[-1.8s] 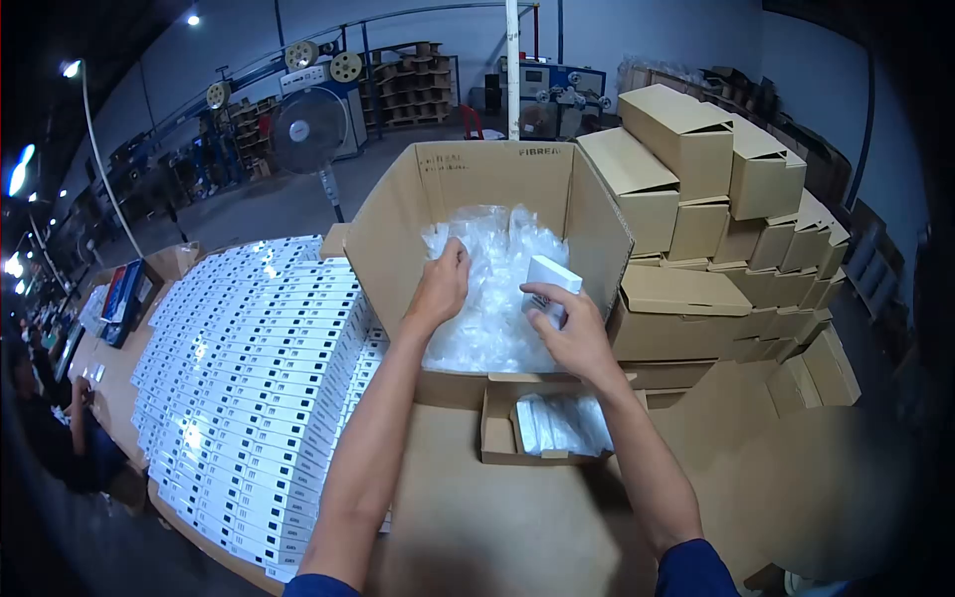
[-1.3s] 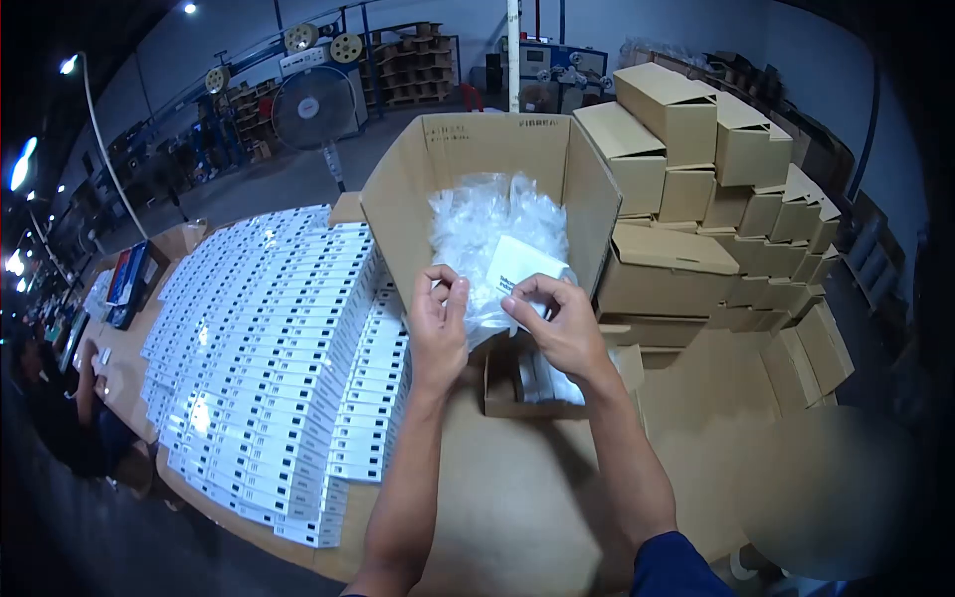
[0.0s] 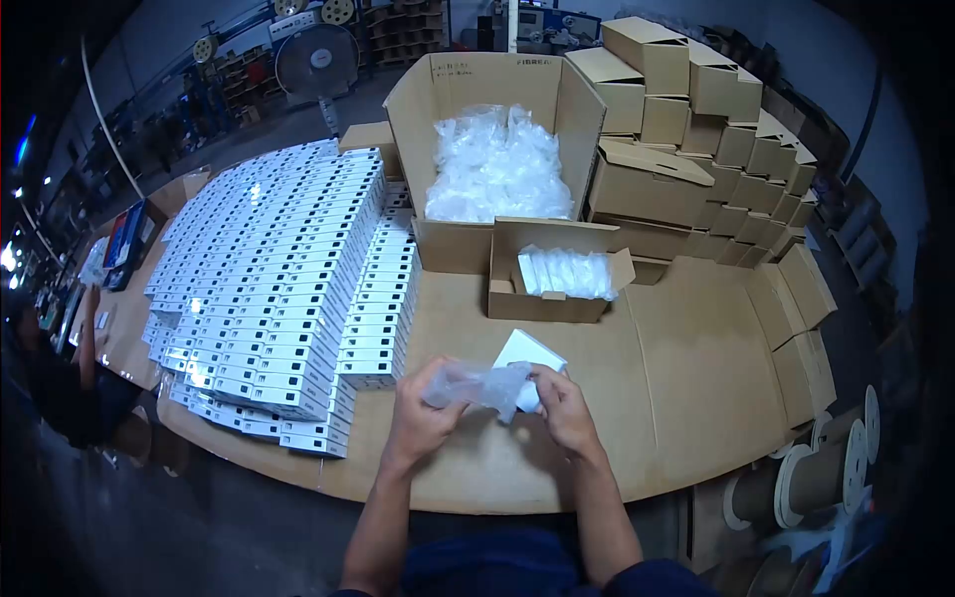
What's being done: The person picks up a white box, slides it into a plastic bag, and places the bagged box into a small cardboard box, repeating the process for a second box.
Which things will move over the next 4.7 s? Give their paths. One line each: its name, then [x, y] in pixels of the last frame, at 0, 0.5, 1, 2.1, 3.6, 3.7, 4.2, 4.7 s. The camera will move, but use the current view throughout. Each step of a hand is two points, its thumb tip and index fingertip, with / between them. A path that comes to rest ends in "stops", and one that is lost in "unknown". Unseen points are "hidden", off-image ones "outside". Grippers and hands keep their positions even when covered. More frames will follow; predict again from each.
white box with logo: [528, 367] [524, 383] [518, 397] [574, 363] [482, 396] [485, 397] [484, 412] [490, 418]
clear plastic bag: [475, 387] [481, 399] [488, 426] [492, 418] [476, 422] [481, 423] [481, 418] [489, 417]
left hand: [474, 391]/[469, 372] [428, 374]/[433, 365] [494, 398]/[480, 395] [501, 439]/[487, 412] [446, 407]/[464, 396] [447, 408]/[466, 399] [440, 410]/[460, 388] [450, 417]/[471, 409]
right hand: [523, 380]/[513, 374] [519, 400]/[508, 412] [507, 422]/[511, 417] [582, 385]/[610, 354] [513, 400]/[516, 389] [518, 397]/[519, 389] [524, 404]/[522, 400] [527, 415]/[525, 411]

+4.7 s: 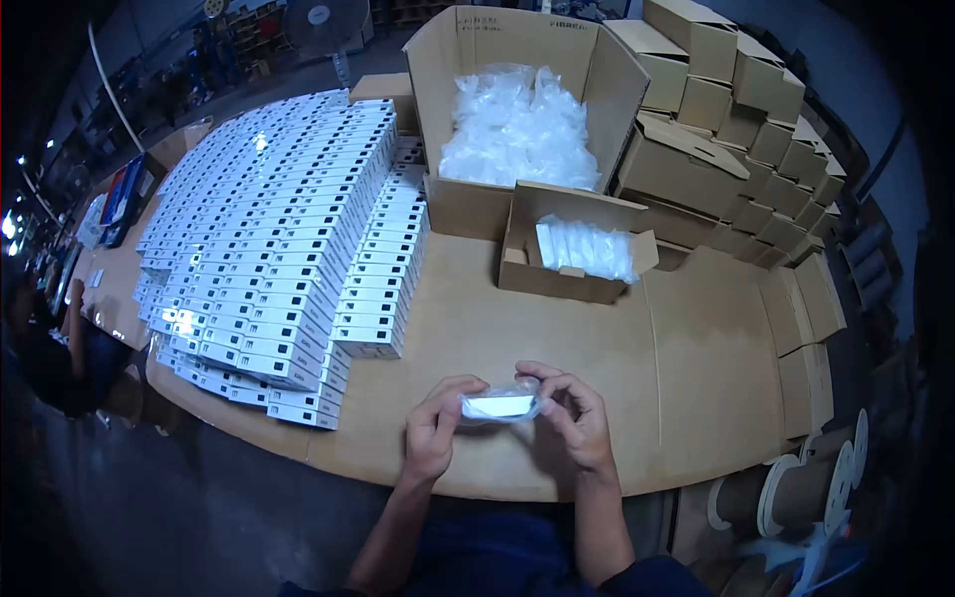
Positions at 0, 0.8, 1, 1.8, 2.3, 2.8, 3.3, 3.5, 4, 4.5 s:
white box with logo: [498, 404] [511, 407] [505, 400] [511, 404] [506, 377] [546, 227] [537, 235] [538, 240] stops
clear plastic bag: [498, 403] [505, 404] [500, 396] [502, 402] [498, 378] [544, 223] [539, 231] [539, 237] stops
left hand: [454, 399]/[477, 391] [483, 398]/[495, 387] [470, 386]/[485, 382] [479, 399]/[474, 362] [492, 387]/[498, 363] [505, 298]/[507, 252] [499, 305]/[499, 252] [495, 305]/[496, 253] [440, 366]/[427, 320] [378, 381]/[360, 345]
right hand: [538, 403]/[537, 398] [550, 378]/[551, 376] [562, 388]/[558, 374] [526, 415]/[524, 392] [542, 392]/[537, 375] [562, 252]/[572, 244] [538, 250]/[547, 251] [535, 254]/[541, 254] [501, 314]/[500, 269] [419, 354]/[389, 327]

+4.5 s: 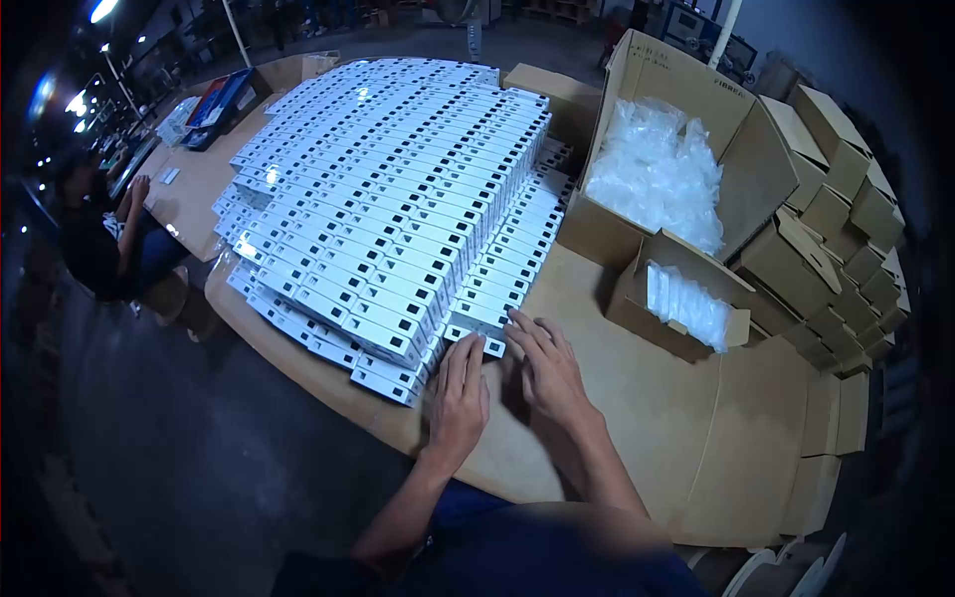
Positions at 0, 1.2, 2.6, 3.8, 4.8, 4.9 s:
white box with logo: [475, 342] [730, 218] [642, 352] [630, 425] [658, 430] [656, 427]
clear plastic bag: hidden hidden [620, 348] [617, 442] [612, 428] [619, 429]
left hand: [482, 378]/[481, 340] [696, 165]/[694, 159] [613, 323]/[606, 327] [621, 448]/[611, 443] [582, 389]/[575, 353] [598, 439]/[587, 378]
right hand: [528, 362]/[510, 329] [728, 237]/[727, 212] [633, 376]/[635, 382] [610, 460]/[622, 452] [639, 455]/[639, 454] [638, 454]/[638, 453]

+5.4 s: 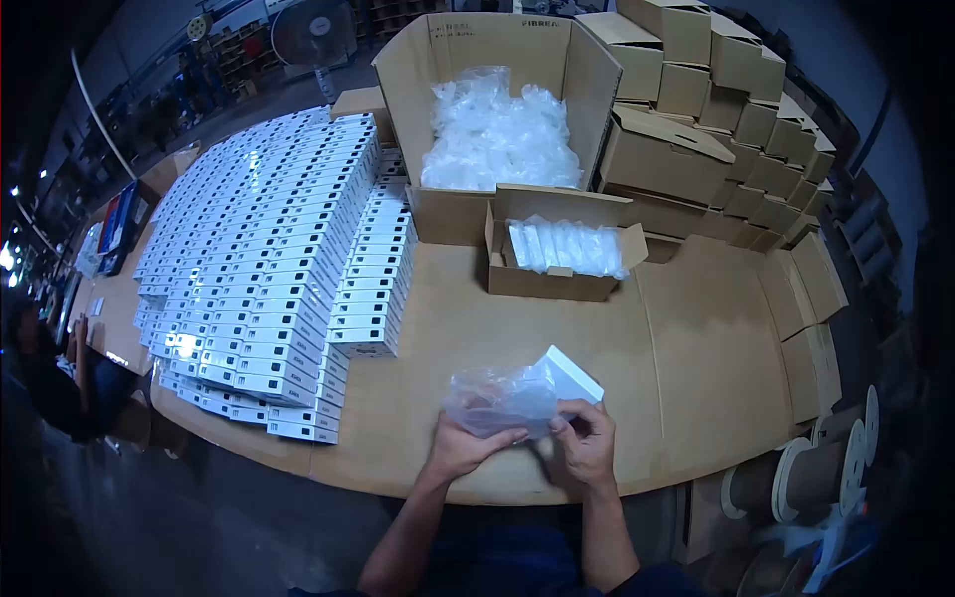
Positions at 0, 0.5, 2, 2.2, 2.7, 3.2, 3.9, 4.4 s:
white box with logo: [567, 382] [593, 352] [482, 386] [488, 387] [491, 401] [497, 413] stops
clear plastic bag: [503, 400] [516, 420] [484, 406] [486, 409] [488, 396] [494, 407] [491, 408] [495, 417]
left hand: [522, 431]/[503, 395] [513, 445]/[500, 415] [451, 399]/[465, 378] [449, 401]/[466, 383] [446, 403]/[452, 371] [466, 395]/[481, 393] [444, 388]/[456, 394] [481, 426]/[485, 401]
right hand: [549, 417]/[550, 412] [601, 373]/[656, 315] [526, 392]/[534, 359] [527, 393]/[528, 382] [522, 397]/[528, 395] [530, 389]/[540, 390] [511, 425]/[508, 401] [517, 424]/[514, 393]

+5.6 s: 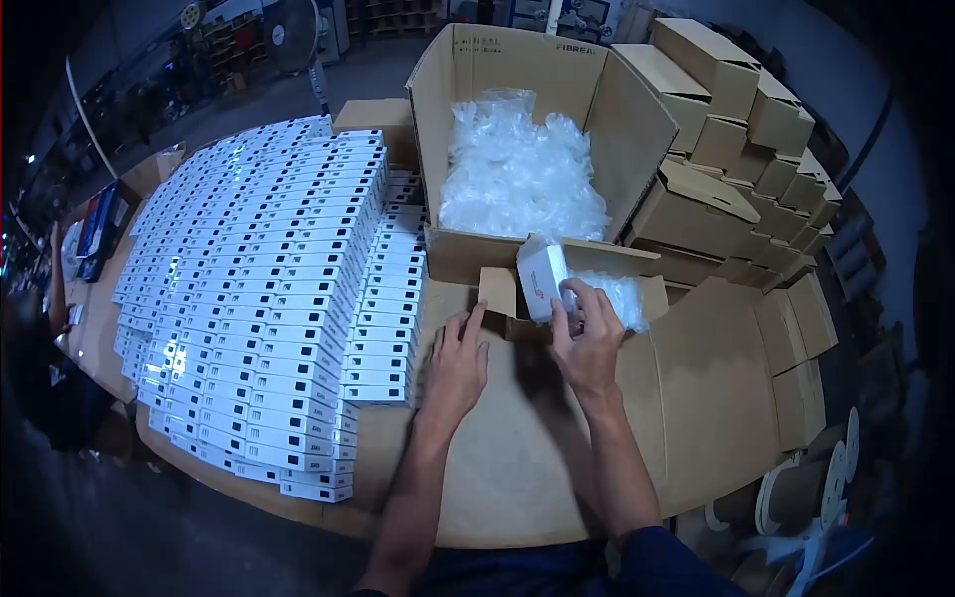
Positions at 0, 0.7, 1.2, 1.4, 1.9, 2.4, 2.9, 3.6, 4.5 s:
white box with logo: [543, 279] [524, 289] [528, 297] stops
clear plastic bag: [542, 273] [526, 285] [531, 294] stops
white box with logo: [375, 396] [375, 396] [375, 396] [375, 396] [375, 396] [407, 430] [551, 321] [583, 134] [587, 199]
left hand: [482, 348]/[481, 304] [478, 350]/[484, 310] [492, 366]/[493, 322] [500, 375]/[494, 328] [401, 440]/[390, 405] [407, 459]/[407, 437] [500, 338]/[512, 312] [510, 131]/[508, 115] [526, 209]/[510, 195]
right hand: [560, 303]/[566, 286] [520, 324]/[524, 302] [533, 353]/[524, 314] [536, 356]/[526, 311] [443, 412]/[417, 368] [467, 428]/[446, 378] [572, 332]/[548, 331] [569, 147]/[560, 129] [572, 199]/[564, 206]

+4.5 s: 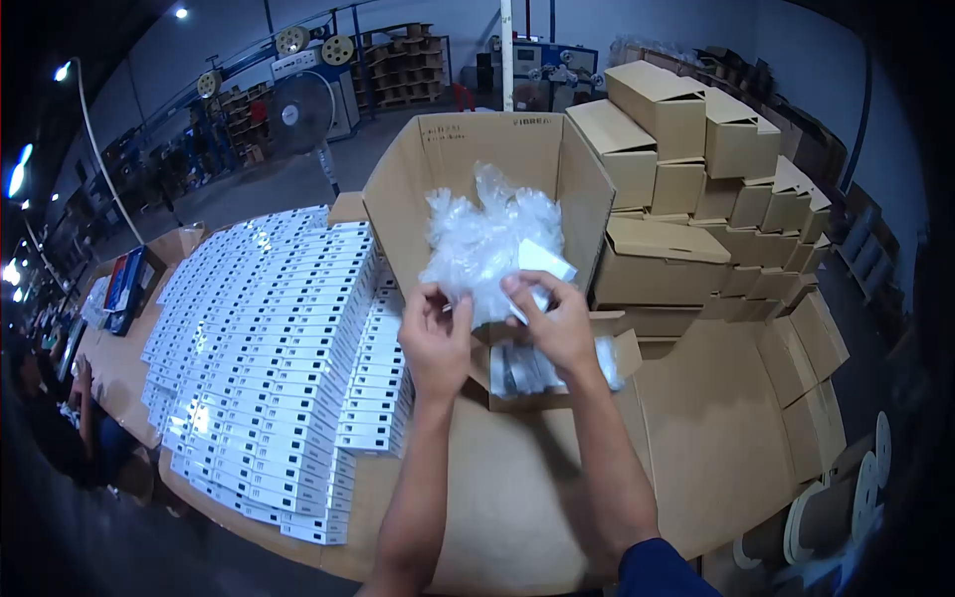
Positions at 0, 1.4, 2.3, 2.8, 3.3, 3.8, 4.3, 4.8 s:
white box with logo: [540, 275] [536, 481] [559, 488] [548, 494] [540, 492] [563, 487] [554, 506] [505, 503]
clear plastic bag: [470, 291] [477, 505] [508, 516] [487, 522] [477, 499] [505, 542] [488, 527] [497, 537]
left hand: [465, 297]/[450, 286] [491, 509]/[449, 484] [501, 532]/[497, 525] [462, 490]/[452, 485] [495, 526]/[474, 491] [497, 556]/[486, 527] [492, 542]/[477, 510] [501, 544]/[483, 512]
right hand: [503, 284]/[509, 287] [513, 512]/[513, 506] [530, 519]/[536, 512] [525, 525]/[531, 518] [522, 521]/[521, 518] [568, 507]/[598, 467] [560, 524]/[586, 491] [531, 516]/[512, 511]

